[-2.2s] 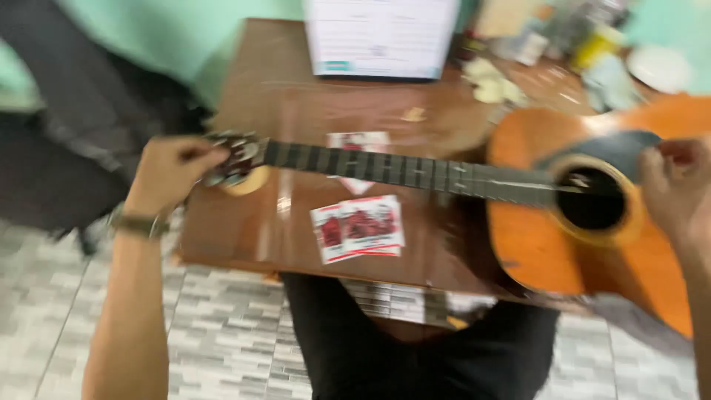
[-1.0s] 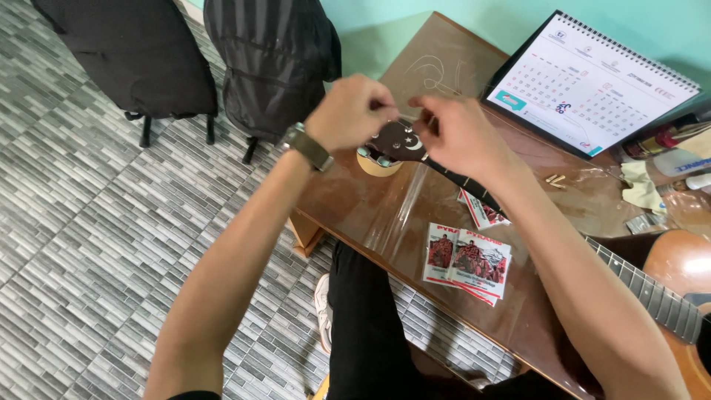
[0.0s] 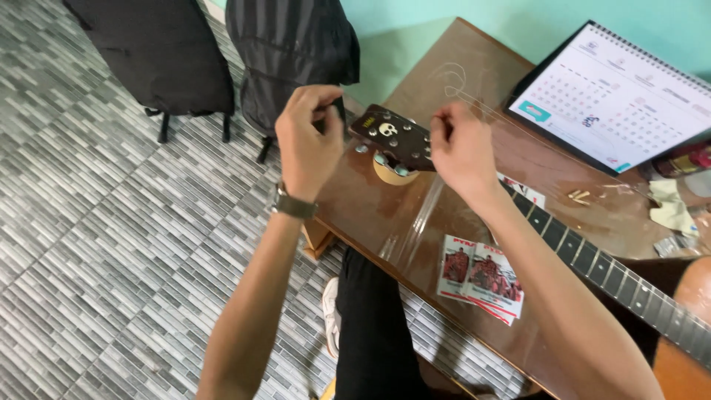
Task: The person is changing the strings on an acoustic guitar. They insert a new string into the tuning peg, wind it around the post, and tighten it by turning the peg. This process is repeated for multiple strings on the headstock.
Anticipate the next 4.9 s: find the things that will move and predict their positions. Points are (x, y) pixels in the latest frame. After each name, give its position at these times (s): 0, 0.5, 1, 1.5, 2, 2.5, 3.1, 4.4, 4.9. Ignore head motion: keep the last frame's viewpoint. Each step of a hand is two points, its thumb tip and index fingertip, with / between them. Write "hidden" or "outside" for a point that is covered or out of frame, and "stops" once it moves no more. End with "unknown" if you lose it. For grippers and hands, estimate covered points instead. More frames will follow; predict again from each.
thin metal guitar string: (389, 114) (413, 111) (401, 121) (403, 120) (401, 119) (401, 118) (399, 118) (397, 116) (393, 114)
left hand: (330, 111)/(342, 91) (403, 110)/(404, 118) (364, 72)/(392, 92) (374, 108)/(382, 113) (375, 110)/(384, 111) (375, 109)/(385, 112) (375, 108)/(383, 112) (377, 109)/(384, 112) (380, 112)/(386, 112)
right hand: (434, 123)/(431, 122) (421, 121)/(416, 119) (417, 128)/(421, 136) (422, 129)/(426, 138) (419, 124)/(423, 138) (418, 125)/(422, 138) (412, 125)/(413, 135) (409, 118)/(411, 123) (408, 115)/(407, 119)

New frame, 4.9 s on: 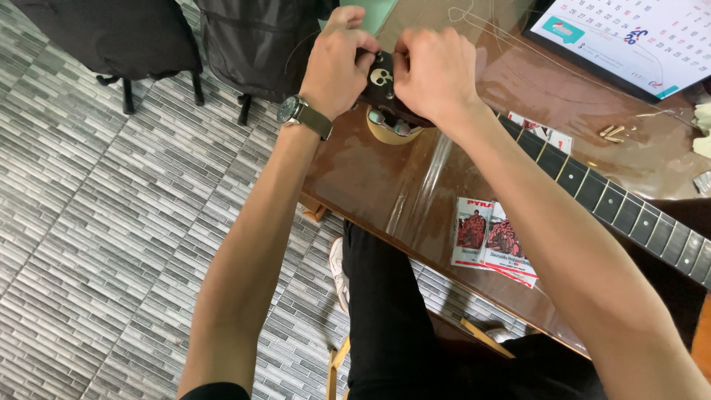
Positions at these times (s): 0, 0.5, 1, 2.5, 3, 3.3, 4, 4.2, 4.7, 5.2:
thin metal guitar string: (386, 56) (386, 57) (385, 55) (381, 58) (382, 61) (405, 71) (390, 67) (394, 67) (393, 62) (409, 72)
left hand: (368, 54)/(376, 53) (368, 55)/(375, 53) (370, 54)/(373, 53) (323, 53)/(323, 57) (268, 90)/(268, 84) (355, 68)/(376, 64) (345, 67)/(343, 55) (338, 60)/(323, 3) (355, 41)/(360, 43) (342, 57)/(341, 65)
right hand: (404, 55)/(404, 61) (405, 54)/(402, 58) (401, 52)/(394, 54) (434, 68)/(418, 67) (453, 92)/(446, 94) (447, 83)/(443, 89) (442, 95)/(423, 92) (442, 93)/(422, 95) (443, 96)/(432, 101) (494, 118)/(474, 114)

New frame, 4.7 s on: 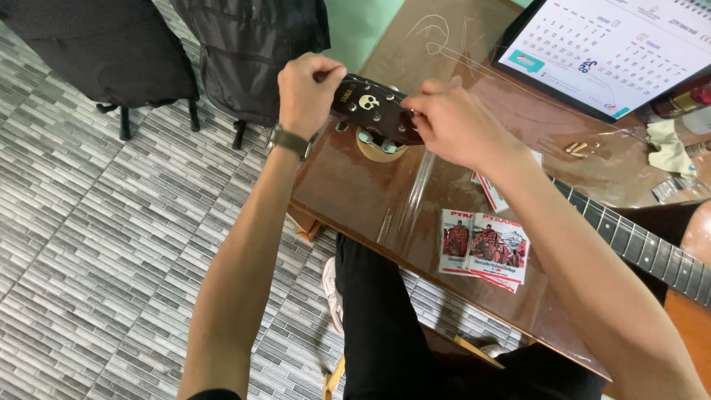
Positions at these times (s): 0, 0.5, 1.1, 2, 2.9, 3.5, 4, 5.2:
thin metal guitar string: (375, 88) (390, 96) (382, 94) (387, 64) (395, 64) (391, 74) stops
left hand: (342, 70)/(346, 71) (330, 84)/(330, 90) (326, 89)/(323, 93) (268, 90)/(240, 45) (390, 52)/(366, 89) (353, 92)/(368, 94) (368, 61)/(381, 64) (387, 83)/(388, 74)
right hand: (421, 116)/(411, 121) (465, 134)/(448, 131) (437, 114)/(430, 107) (392, 43)/(389, 43) (419, 69)/(405, 75) (394, 74)/(400, 38) (392, 75)/(378, 79) (389, 63)/(380, 64)

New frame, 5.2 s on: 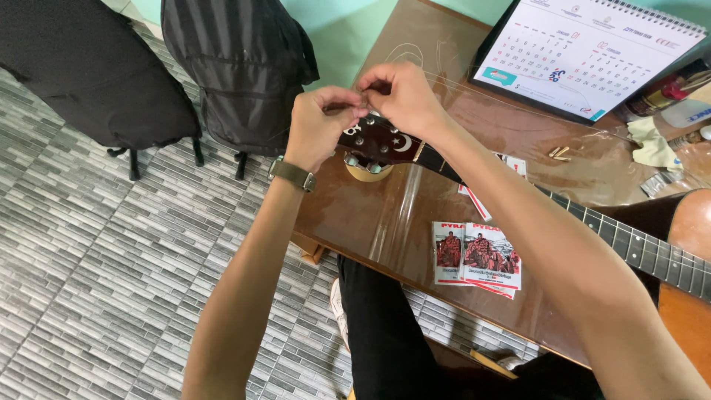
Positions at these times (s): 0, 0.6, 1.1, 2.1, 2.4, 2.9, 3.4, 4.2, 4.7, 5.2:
left hand: (364, 111)/(363, 103) (341, 115)/(357, 110) (358, 101)/(365, 99) (357, 101)/(356, 105) (356, 100)/(356, 104) (364, 121)/(368, 109) (360, 125)/(368, 108) (348, 108)/(353, 103) (348, 114)/(357, 112) (363, 116)/(366, 114)
right hand: (365, 92)/(357, 95) (378, 97)/(372, 93) (376, 103)/(361, 110) (358, 106)/(355, 103) (361, 119)/(368, 104) (369, 104)/(364, 118) (367, 106)/(358, 110) (368, 110)/(360, 119) (380, 113)/(364, 113) (372, 116)/(372, 110)

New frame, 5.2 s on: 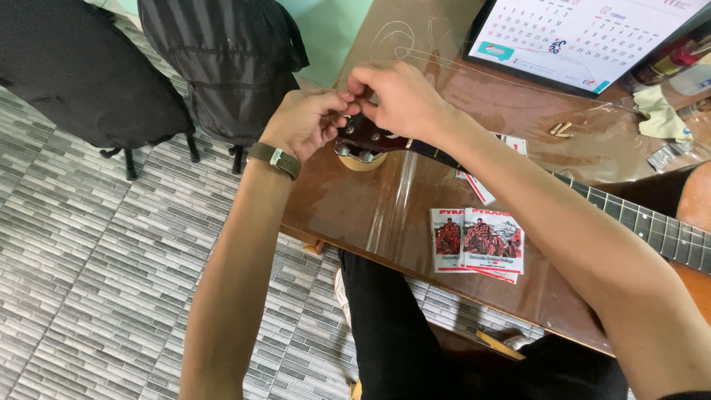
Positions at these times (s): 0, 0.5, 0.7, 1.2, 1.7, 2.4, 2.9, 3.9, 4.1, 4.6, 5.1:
thin metal guitar string: (354, 100) (346, 95) (345, 101) (355, 94) (355, 93) (345, 92) (344, 96) (346, 92) (346, 92) stops
left hand: (349, 103)/(352, 100) (341, 95)/(345, 90) (339, 103)/(344, 97) (348, 98)/(347, 101) (347, 103)/(345, 108) (344, 89)/(345, 93) (335, 88)/(337, 93) (325, 90)/(326, 97) (324, 90)/(323, 95) (359, 97)/(337, 83) (336, 89)/(338, 81)
right hand: (359, 103)/(359, 96) (360, 95)/(351, 94) (351, 105)/(348, 103) (362, 76)/(367, 77) (359, 72)/(363, 74) (349, 100)/(349, 93) (348, 98)/(355, 92) (362, 90)/(355, 90) (359, 91)/(348, 89) (354, 87)/(343, 88) (360, 82)/(350, 87)

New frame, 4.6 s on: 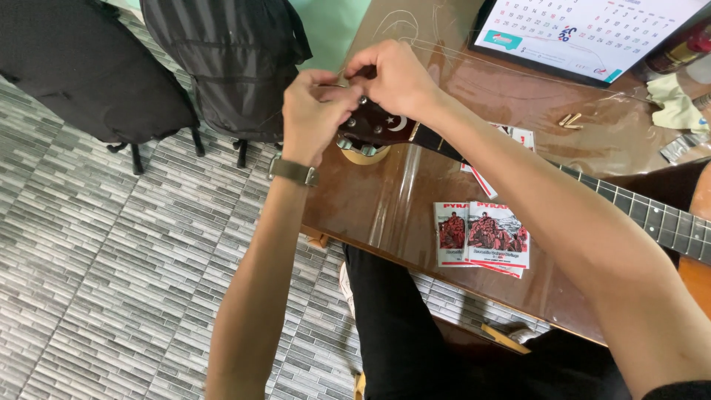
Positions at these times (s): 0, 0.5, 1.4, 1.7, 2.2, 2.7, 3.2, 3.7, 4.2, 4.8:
thin metal guitar string: (352, 83) (350, 80) (361, 82) (357, 77) (351, 79) (350, 68) (354, 75) (356, 83) stops
left hand: (361, 91)/(339, 77) (337, 83)/(339, 75) (360, 89)/(357, 83) (361, 71)/(357, 81) (346, 78)/(347, 77) (338, 71)/(340, 31) (347, 70)/(345, 72) (354, 84)/(346, 76) (347, 73)/(344, 66) (329, 91)/(336, 60)
right hand: (356, 81)/(345, 82) (362, 76)/(352, 81) (364, 80)/(354, 84) (362, 79)/(352, 80) (355, 84)/(348, 82) (352, 73)/(352, 68) (369, 73)/(354, 75) (362, 84)/(353, 77) (367, 79)/(359, 77) (364, 79)/(352, 79)

